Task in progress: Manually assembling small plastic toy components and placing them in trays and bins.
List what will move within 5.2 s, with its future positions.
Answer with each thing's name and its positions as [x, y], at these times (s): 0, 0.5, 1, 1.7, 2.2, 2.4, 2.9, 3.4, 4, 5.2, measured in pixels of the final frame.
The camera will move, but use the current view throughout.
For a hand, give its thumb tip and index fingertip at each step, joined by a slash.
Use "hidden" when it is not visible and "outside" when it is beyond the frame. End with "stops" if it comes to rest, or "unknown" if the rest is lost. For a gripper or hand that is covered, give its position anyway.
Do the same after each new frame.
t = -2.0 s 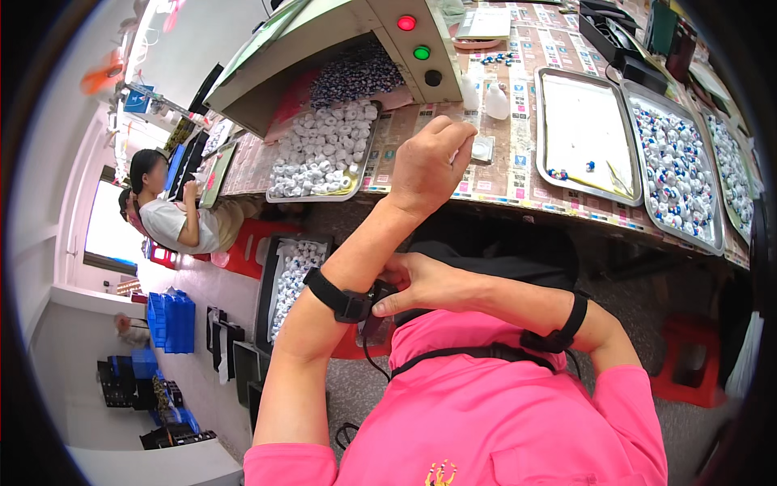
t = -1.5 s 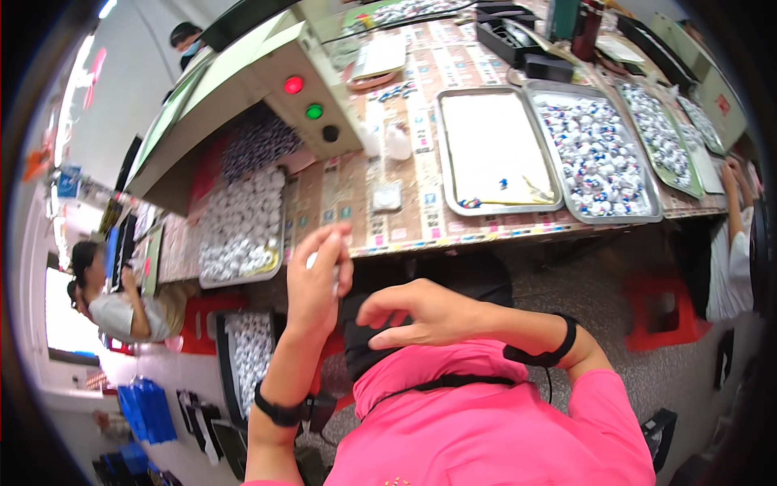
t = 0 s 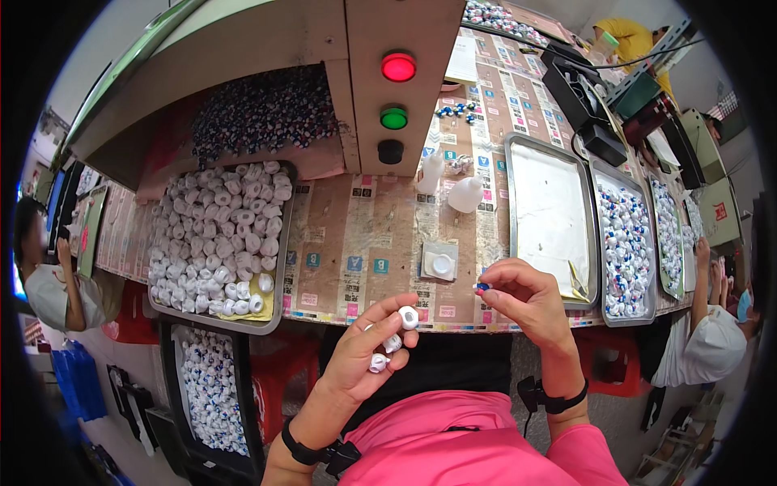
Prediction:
handful of white toy bodies: [392, 341] [388, 342] [390, 348] [391, 330] [396, 330] [397, 335] [400, 332] [410, 335] [409, 356] [408, 337]
small blue toy head: [482, 288] [461, 276] [446, 265] [444, 280] [440, 315] [441, 326] [446, 326] [460, 330] [457, 365] hidden
left hand: [392, 316]/[410, 298] [389, 318]/[406, 300] [393, 322]/[413, 307] [406, 317]/[418, 300] [419, 321]/[427, 303] [423, 330]/[426, 312] [435, 330]/[437, 307] [447, 342]/[444, 313] [434, 365]/[431, 342] [403, 331]/[411, 314]
right hand: [487, 297]/[483, 281] [469, 284]/[463, 268] [457, 271]/[453, 260] [458, 287]/[455, 274] [449, 324]/[446, 307] [449, 333]/[447, 319] [458, 336]/[456, 320] [468, 339]/[468, 319] [485, 381]/[486, 366] [528, 294]/[530, 283]

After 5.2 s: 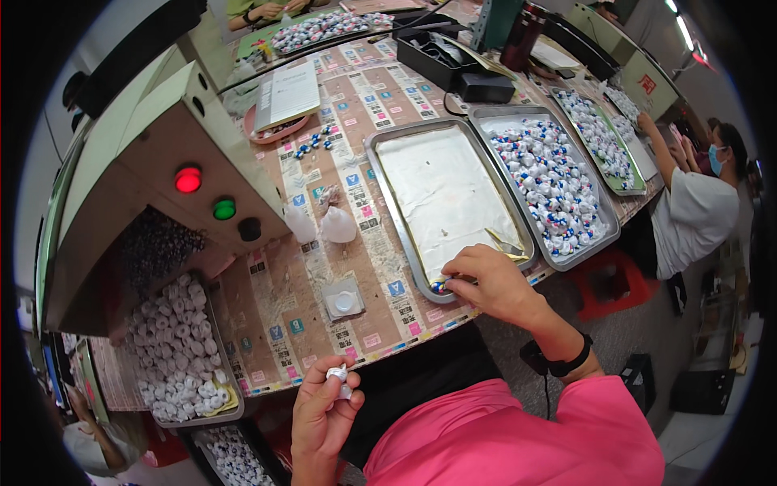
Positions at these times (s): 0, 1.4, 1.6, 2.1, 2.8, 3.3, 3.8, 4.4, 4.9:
handful of white toy bodies: [339, 380] [327, 374] [328, 371] [335, 367] [333, 380] [332, 378] [314, 364] [331, 362] [330, 360]
small blue toy head: [444, 281] [348, 300] [346, 298] [350, 355] [358, 365] [415, 290] hidden hidden hidden
small blue toy head: hidden hidden hidden hidden hidden hidden [439, 286] [434, 277] [361, 309]
left hand: [331, 378]/[334, 358] [325, 381]/[323, 354] [328, 378]/[324, 350] [333, 371]/[332, 347] [349, 376]/[344, 355] [329, 369]/[333, 348] [304, 366]/[310, 350] [320, 363]/[324, 339] [322, 365]/[324, 342]
right hand: [452, 285]/[450, 273] [357, 295]/[347, 289] [357, 295]/[348, 291] [357, 357]/[350, 345] [366, 367]/[360, 357] [432, 292]/[429, 281] [561, 201]/[564, 194] [450, 278]/[441, 270] [378, 305]/[367, 297]

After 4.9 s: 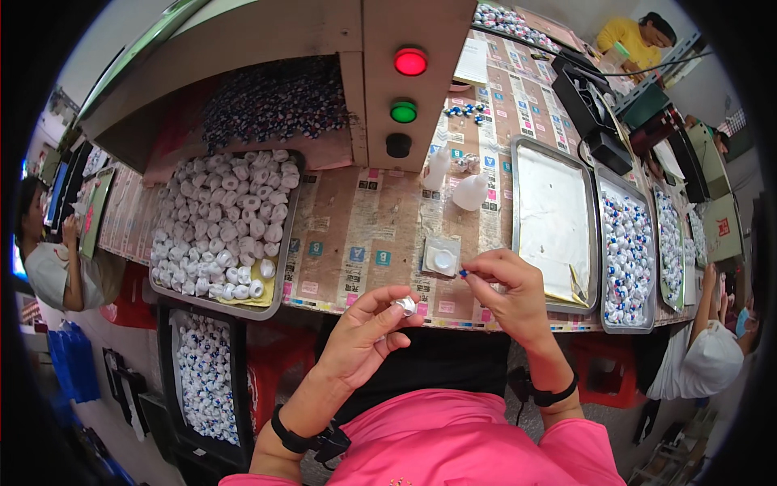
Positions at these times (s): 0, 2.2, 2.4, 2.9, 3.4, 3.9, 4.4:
handful of white toy bodies: [403, 306] [391, 321] [344, 319] [353, 278] [272, 260] hidden hidden
small blue toy head: [464, 273] [483, 305] [616, 263] hidden hidden hidden hidden
left hand: [395, 308]/[404, 287] [424, 307]/[426, 285] [345, 283]/[357, 291] [354, 279]/[357, 263] [287, 264]/[285, 247] [261, 256]/[257, 236] [254, 148]/[239, 106]
right hand: [473, 279]/[468, 267] [484, 315]/[487, 301] [609, 272]/[615, 264] [611, 272]/[616, 262] [476, 319]/[473, 309] [481, 329]/[480, 320] [497, 334]/[496, 328]

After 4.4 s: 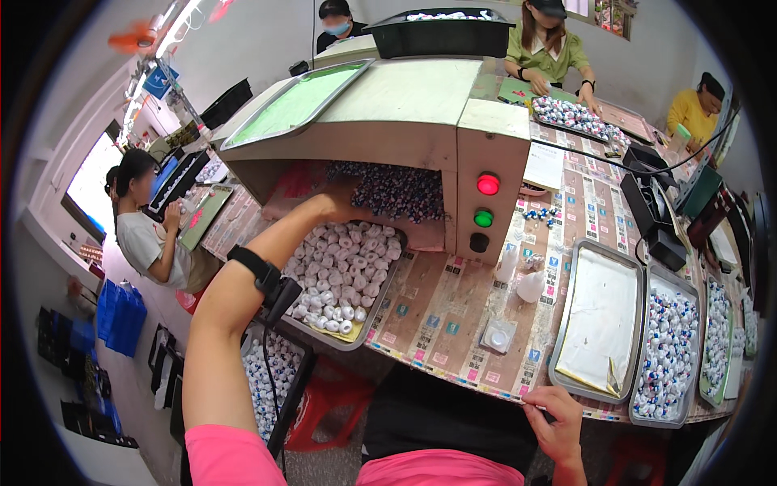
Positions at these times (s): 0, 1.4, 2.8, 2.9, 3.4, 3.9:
handful of blue toy heads: hidden hidden [410, 269] [437, 299] [573, 338] [590, 357]
left hand: [368, 218]/[359, 180] [385, 173]/[380, 164] [419, 246]/[426, 249] [446, 278]/[457, 273] [589, 341]/[588, 323] [592, 362]/[603, 349]
right hand: [528, 406]/[529, 400] [535, 415]/[537, 407] [531, 437]/[535, 431] [537, 438]/[541, 431] [574, 431]/[579, 424] [600, 382]/[611, 366]

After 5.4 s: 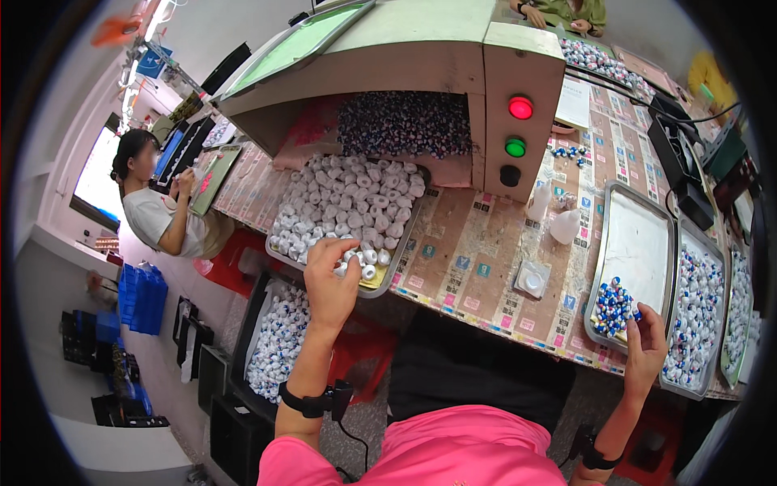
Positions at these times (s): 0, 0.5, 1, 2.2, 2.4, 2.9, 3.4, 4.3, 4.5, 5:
small blue toy head: [636, 316] [644, 310] [645, 313] [637, 319] [638, 318] [637, 319] [633, 320] [561, 315] [559, 311] [564, 309]
handful of white toy bodies: hidden hidden hidden [356, 183] [352, 181] [333, 175] [339, 204] [476, 307] [482, 321] [486, 330]
left hand: [353, 260]/[355, 246] [362, 215]/[352, 175] [360, 185]/[332, 145] [359, 189]/[357, 168] [356, 182]/[356, 168] [347, 174]/[345, 167] [326, 184]/[338, 187] [468, 284]/[492, 283] [482, 301]/[501, 294] [491, 315]/[508, 306]
right hand: [634, 322]/[641, 306] [639, 318]/[647, 301] [645, 319]/[648, 305] [639, 324]/[641, 312] [640, 323]/[642, 311] [639, 325]/[641, 313] [635, 325]/[637, 313] [561, 325]/[563, 309] [561, 320]/[561, 304] [569, 315]/[565, 298]

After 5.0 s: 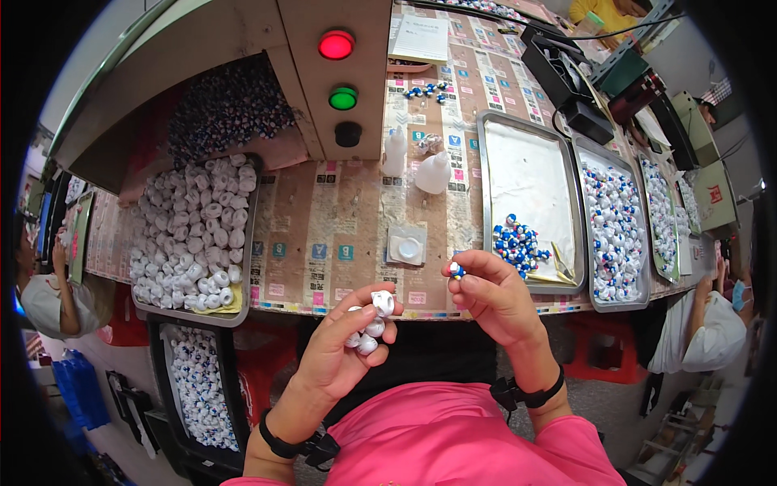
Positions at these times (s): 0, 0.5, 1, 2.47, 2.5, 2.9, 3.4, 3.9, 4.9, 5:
small blue toy head: [456, 271] [460, 265] [447, 256] [408, 278] [407, 282] [409, 301] [411, 315] [403, 317] [515, 290] [583, 271]
handful of white toy bodies: [370, 324] [370, 322] [356, 320] [361, 320] [363, 319] [370, 321] [365, 325] [350, 329] [357, 335] [338, 333]
left hand: [369, 307]/[387, 287] [368, 307]/[383, 287] [360, 308]/[370, 285] [372, 312]/[381, 286] [374, 312]/[383, 287] [386, 317]/[391, 292] [392, 327]/[397, 303] [385, 332]/[386, 301] [342, 305]/[370, 296] [324, 297]/[356, 293]
right hand: [465, 277]/[454, 257] [474, 265]/[459, 253] [452, 264]/[446, 243] [416, 285]/[412, 268] [417, 288]/[413, 271] [418, 307]/[412, 291] [416, 322]/[414, 305] [412, 324]/[407, 301] [516, 302]/[524, 288] [575, 279]/[584, 271]

